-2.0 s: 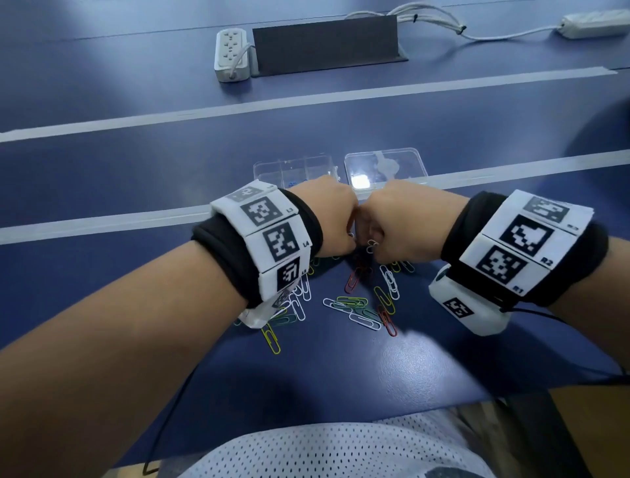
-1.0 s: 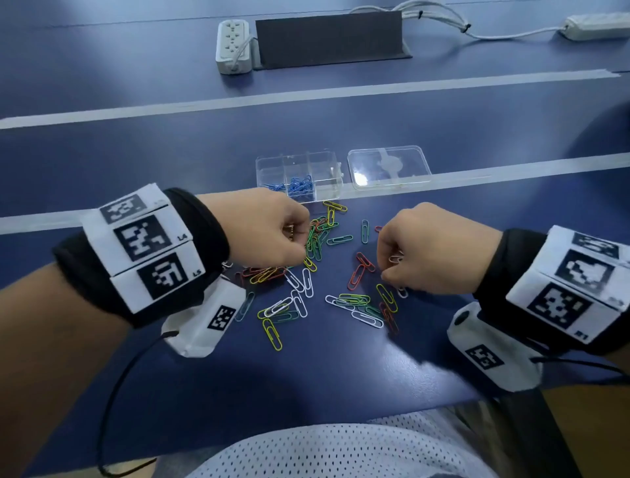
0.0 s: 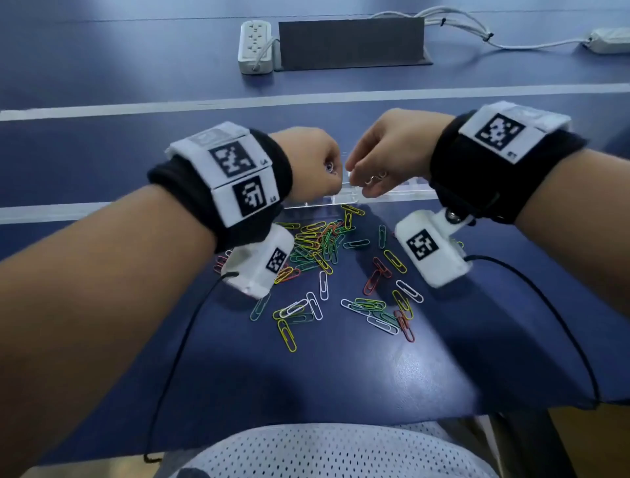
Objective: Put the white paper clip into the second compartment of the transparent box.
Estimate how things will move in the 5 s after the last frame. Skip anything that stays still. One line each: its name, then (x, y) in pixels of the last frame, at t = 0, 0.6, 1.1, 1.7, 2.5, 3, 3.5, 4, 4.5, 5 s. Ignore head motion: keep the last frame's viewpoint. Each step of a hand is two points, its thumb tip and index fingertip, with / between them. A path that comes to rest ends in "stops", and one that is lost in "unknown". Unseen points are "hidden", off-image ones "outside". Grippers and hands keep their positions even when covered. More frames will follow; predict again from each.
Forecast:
white paper clip: (409, 291) (409, 291) (409, 291) (404, 278) (333, 269) (299, 221) (275, 231) (296, 204) hidden hidden
white paper clip: (324, 286) (324, 286) (324, 286) (324, 286) (324, 296) (298, 222) hidden hidden hidden hidden
white paper clip: hidden hidden hidden (249, 242) (247, 242) (224, 229) (224, 238) hidden hidden hidden
white paper clip: hidden hidden (255, 255) (255, 255) (255, 255) (255, 255) (255, 255) (255, 255) (251, 253) (260, 239)
left hand: (340, 174)/(342, 182) (343, 166)/(347, 156) (309, 183)/(299, 185) (243, 240)/(250, 226) (231, 226)/(235, 241) (246, 259)/(244, 243) (236, 242)/(237, 243) (243, 214)/(243, 225) (244, 248)/(239, 249) (276, 222)/(275, 219)
right hand: (355, 184)/(346, 177) (344, 150)/(342, 160) (383, 221)/(388, 226) (406, 282)/(393, 265) (333, 286)/(317, 295) (278, 233)/(278, 244) (258, 257)/(269, 258) (281, 215)/(271, 232) (334, 178)/(314, 186) (342, 160)/(320, 154)

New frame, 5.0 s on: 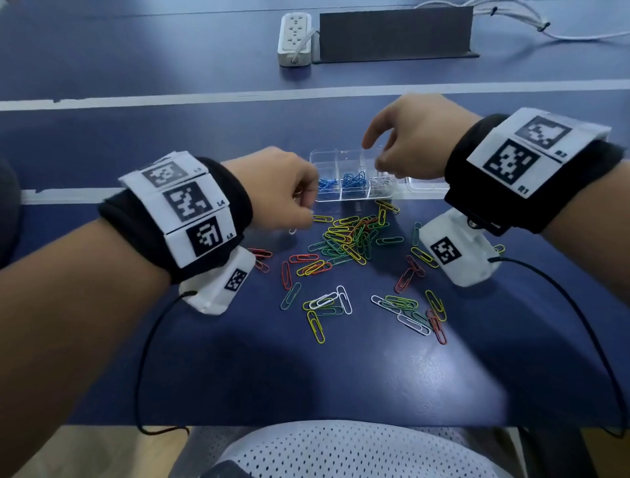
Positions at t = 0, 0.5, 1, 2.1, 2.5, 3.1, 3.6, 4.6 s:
left hand: (309, 213)/(309, 210) (398, 153)/(408, 166) (384, 155)/(404, 163) (351, 185)/(344, 187) (358, 185)/(348, 183) (361, 162)/(358, 174) (383, 152)/(380, 156) (374, 207)/(365, 208)
right hand: (378, 154)/(356, 147) (429, 151)/(403, 146) (407, 194)/(394, 194) (407, 194)/(401, 194) (411, 196)/(408, 200) (402, 214)/(414, 214) (399, 200)/(418, 212) (404, 292)/(402, 296)

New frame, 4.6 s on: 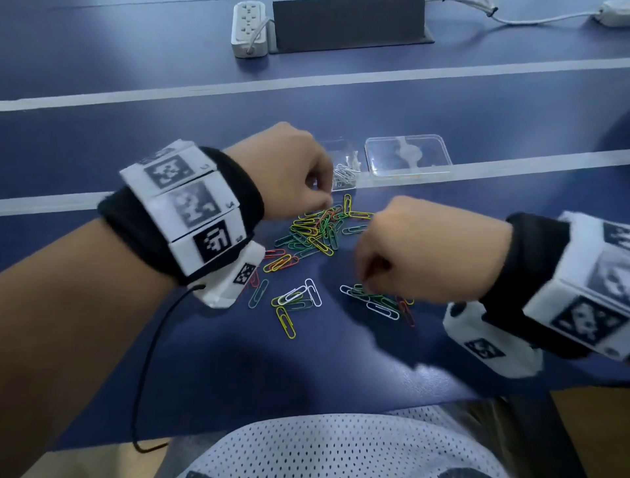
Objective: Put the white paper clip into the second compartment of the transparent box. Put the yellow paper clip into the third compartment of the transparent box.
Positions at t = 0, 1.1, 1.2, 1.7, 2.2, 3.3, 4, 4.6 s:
white paper clip: (313, 292) (313, 292) (313, 292) (332, 297) (344, 275) hidden hidden hidden
white paper clip: (353, 293) (342, 291) (342, 287) (352, 231) (343, 173) hidden hidden hidden
white paper clip: (383, 310) hidden hidden (369, 219) (368, 183) hidden hidden hidden
yellow paper clip: (360, 215) (360, 215) (360, 215) (360, 215) (360, 215) (360, 215) (358, 214) (347, 206)
left hand: (335, 198)/(327, 199) (298, 265)/(313, 282) (309, 274)/(306, 287) (328, 279)/(327, 268) (343, 265)/(340, 263) (335, 142)/(350, 138) (309, 202)/(307, 205) (312, 211)/(311, 214)
right hand: (368, 280)/(367, 284) (331, 278)/(350, 282) (333, 277)/(360, 276) (355, 232)/(360, 241) (355, 166)/(337, 177) (376, 140)/(344, 148) (359, 213)/(360, 212) (350, 201)/(333, 200)

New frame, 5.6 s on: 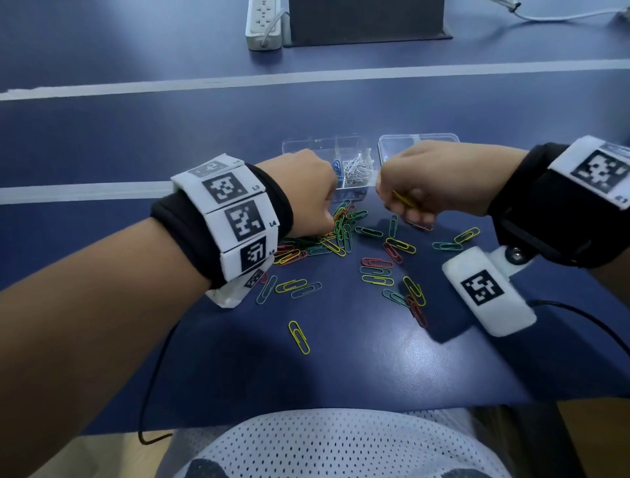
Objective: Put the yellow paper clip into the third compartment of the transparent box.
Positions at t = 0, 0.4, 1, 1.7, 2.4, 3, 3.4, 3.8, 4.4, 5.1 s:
yellow paper clip: (400, 245) (395, 239) (367, 202) hidden hidden hidden hidden hidden hidden hidden
yellow paper clip: (405, 200) (414, 217) hidden hidden hidden hidden hidden hidden hidden hidden
left hand: (331, 210)/(317, 212) (314, 201)/(322, 209) (323, 219)/(318, 221) (300, 204)/(284, 206) (294, 180)/(283, 179) (289, 146)/(296, 140) (287, 142)/(297, 104) (299, 144)/(321, 100) (294, 131)/(321, 106) (288, 193)/(286, 203)
right hand: (383, 188)/(391, 203) (400, 242)/(407, 241) (365, 216)/(343, 204) (341, 211)/(331, 215) (347, 180)/(340, 180) (301, 144)/(292, 142) (281, 132)/(287, 130) (315, 111)/(312, 119) (335, 126)/(323, 133) (308, 230)/(294, 239)

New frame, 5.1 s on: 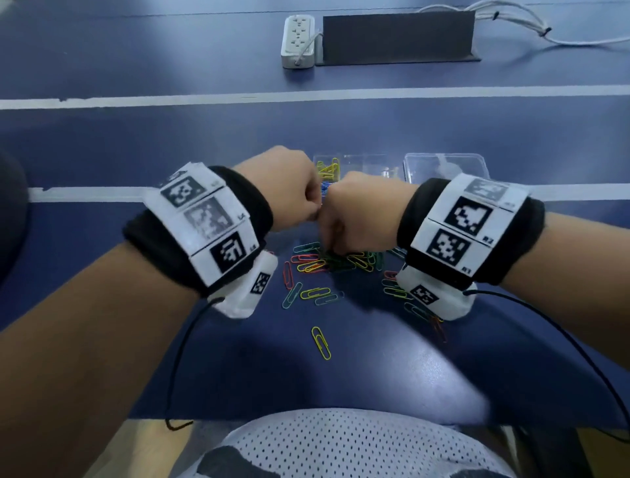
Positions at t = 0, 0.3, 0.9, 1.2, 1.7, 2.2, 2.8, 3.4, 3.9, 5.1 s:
yellow paper clip: (321, 343) (321, 343) (321, 343) (321, 343) (321, 343) (321, 343) (321, 343) (323, 337) (308, 244) hidden
yellow paper clip: (315, 293) (315, 293) (315, 293) (315, 293) (323, 291) (321, 258) hidden hidden hidden hidden
yellow paper clip: (312, 266) (312, 266) (306, 250) (301, 239) hidden hidden hidden hidden hidden hidden
left hand: (317, 203)/(314, 213) (320, 259)/(314, 255) (300, 245)/(315, 248) (308, 246)/(315, 250) (332, 289)/(321, 279) (327, 260)/(335, 258) (340, 304)/(329, 309) (320, 332)/(310, 330) (316, 251)/(332, 260) (336, 155)/(355, 145)
right hand: (334, 239)/(319, 247) (342, 218)/(313, 227) (373, 243)/(369, 256) (349, 266)/(361, 252) (354, 264)/(360, 258) (373, 239)/(356, 253) (352, 248)/(345, 240) (353, 267)/(356, 260) (352, 248)/(367, 242) (361, 228)/(345, 244)

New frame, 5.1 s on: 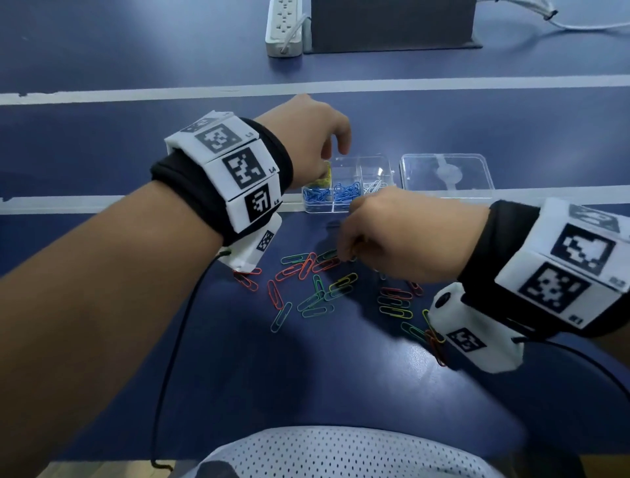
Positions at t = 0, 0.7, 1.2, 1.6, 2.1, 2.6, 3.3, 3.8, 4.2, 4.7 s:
yellow paper clip: (433, 325) (433, 325) (433, 325) (433, 325) (433, 325) (433, 325) (433, 325) (453, 303) hidden hidden
yellow paper clip: hidden hidden hidden hidden hidden (489, 271) (485, 287) (451, 302) hidden hidden
yellow paper clip: (396, 312) (396, 312) (396, 312) (396, 312) (396, 312) (396, 312) (396, 312) (419, 307) (420, 307) (401, 232)
yellow paper clip: (344, 282) (347, 296) (364, 315) (379, 334) (377, 330) hidden hidden hidden hidden hidden
left hand: (326, 161)/(347, 148) (334, 233)/(336, 229) (384, 324)/(358, 287) (371, 317)/(366, 316) (373, 322)/(360, 314) (370, 308)/(381, 308) (414, 322)/(414, 312) (396, 279)/(392, 279) (322, 151)/(324, 156) (322, 163)/(337, 150)
right hand: (355, 244)/(338, 260) (355, 280)/(344, 280) (400, 280)/(381, 298) (433, 321)/(417, 311) (472, 287)/(447, 301) (486, 279)/(489, 270) (448, 294)/(445, 307) (433, 309)/(437, 311) (435, 297)/(427, 295) (422, 230)/(418, 234)

